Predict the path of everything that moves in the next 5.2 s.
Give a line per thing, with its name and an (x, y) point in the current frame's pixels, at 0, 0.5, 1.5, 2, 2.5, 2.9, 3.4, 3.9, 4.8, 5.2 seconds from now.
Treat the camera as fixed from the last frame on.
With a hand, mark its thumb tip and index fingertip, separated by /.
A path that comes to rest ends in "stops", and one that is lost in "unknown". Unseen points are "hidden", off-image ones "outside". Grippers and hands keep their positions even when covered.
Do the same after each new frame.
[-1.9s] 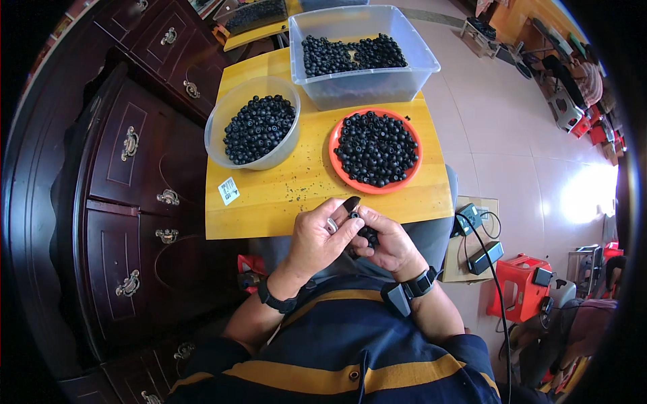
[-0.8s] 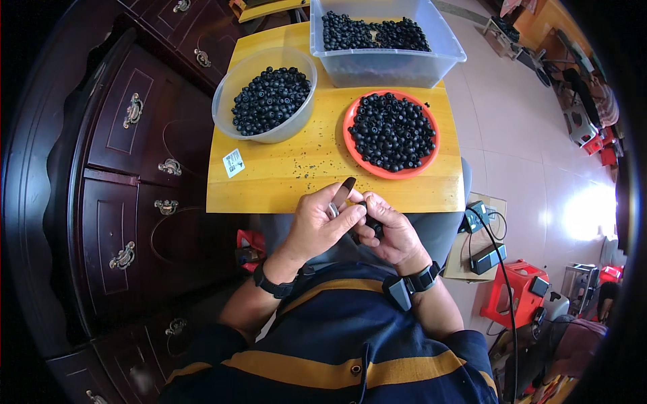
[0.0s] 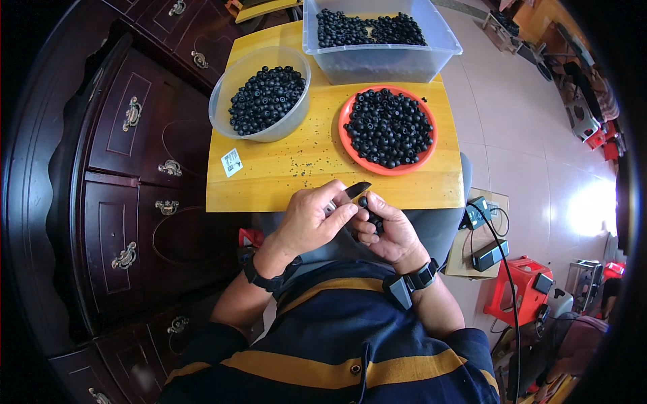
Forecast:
small knife: (351, 193) (360, 196) (356, 191) (351, 193) (353, 193) (345, 192) hidden hidden (352, 195) (272, 163)
left hand: (357, 207)/(345, 203) (367, 213)/(346, 204) (352, 198)/(350, 187) (347, 201)/(351, 184) (350, 201)/(354, 191) (355, 205)/(355, 195) (356, 203)/(356, 198) (359, 204)/(357, 186) (354, 202)/(354, 193) (297, 161)/(294, 146)
right hand: (373, 194)/(364, 199) (369, 197)/(358, 200) (367, 193)/(352, 199) (381, 183)/(358, 186) (375, 188)/(353, 188) (367, 194)/(353, 190) (370, 190)/(362, 195) (369, 187)/(357, 193) (367, 186)/(351, 197) (378, 178)/(344, 178)

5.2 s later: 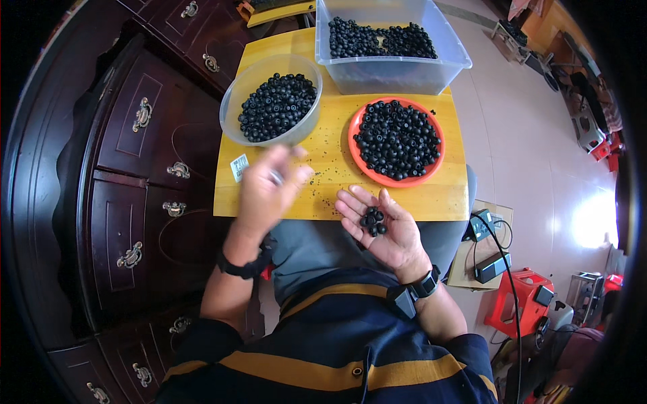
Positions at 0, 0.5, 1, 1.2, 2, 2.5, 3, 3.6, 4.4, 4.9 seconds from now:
small knife: (281, 172) (367, 216) (352, 205) (342, 196) (363, 209) (363, 207) (362, 210) (246, 132) (378, 218) (341, 202)
handful of black beads: (373, 220) (375, 227) (376, 234) (375, 232) (376, 231) (377, 232) (375, 232) (373, 223) (385, 224) (376, 226)
left hand: (306, 171)/(303, 156) (361, 225)/(362, 211) (358, 219)/(356, 213) (356, 211)/(355, 211) (373, 223)/(349, 209) (371, 220)/(351, 206) (367, 221)/(350, 210) (269, 133)/(253, 117) (378, 229)/(363, 223) (362, 211)/(368, 201)
right hand: (385, 189)/(352, 188) (382, 193)/(355, 191) (370, 209)/(363, 212) (373, 206)/(367, 209) (372, 208)/(368, 202) (373, 208)/(368, 204) (371, 208)/(368, 205) (385, 194)/(361, 195) (394, 190)/(370, 184) (380, 198)/(362, 198)

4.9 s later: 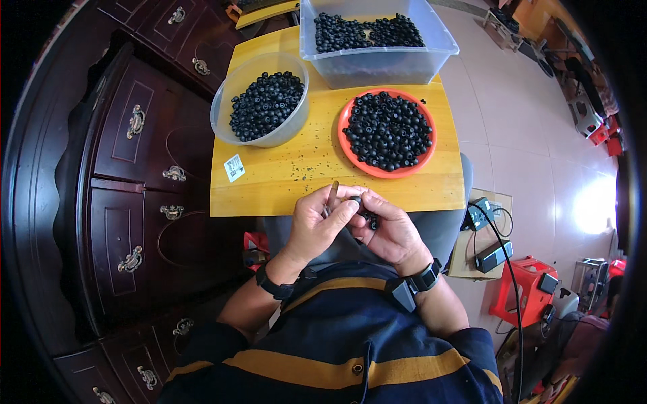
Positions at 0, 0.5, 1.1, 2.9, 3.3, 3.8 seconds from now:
small knife: (333, 196) (334, 194) (356, 197) (353, 190) (357, 196) (365, 200)
left hand: (354, 204)/(360, 194) (355, 206)/(364, 194) (364, 209)/(344, 202) (359, 207)/(357, 206) (364, 210)/(347, 207) (370, 210)/(347, 203)
right hand: (372, 190)/(354, 191) (368, 196)/(353, 194) (372, 191)/(361, 195) stops

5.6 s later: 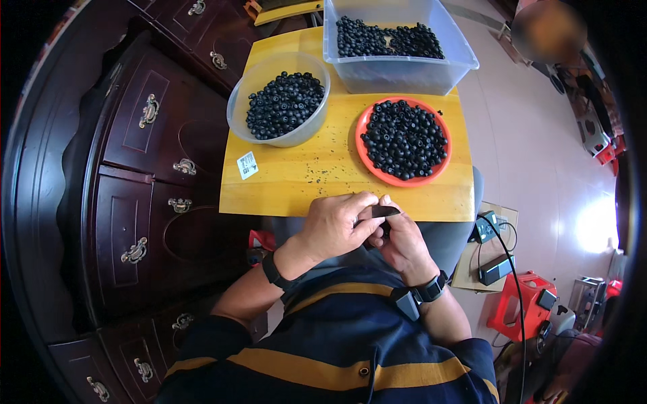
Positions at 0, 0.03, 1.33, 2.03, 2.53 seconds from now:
small knife: (380, 211) (379, 211) (375, 203) (379, 200) (382, 198)
handful of black beads: (385, 228) (384, 227) (400, 216) (391, 216) (390, 218)
right hand: (385, 195)/(374, 207) (385, 195)/(373, 208) (414, 189)/(392, 187) (394, 185)/(372, 182) (388, 194)/(381, 192)

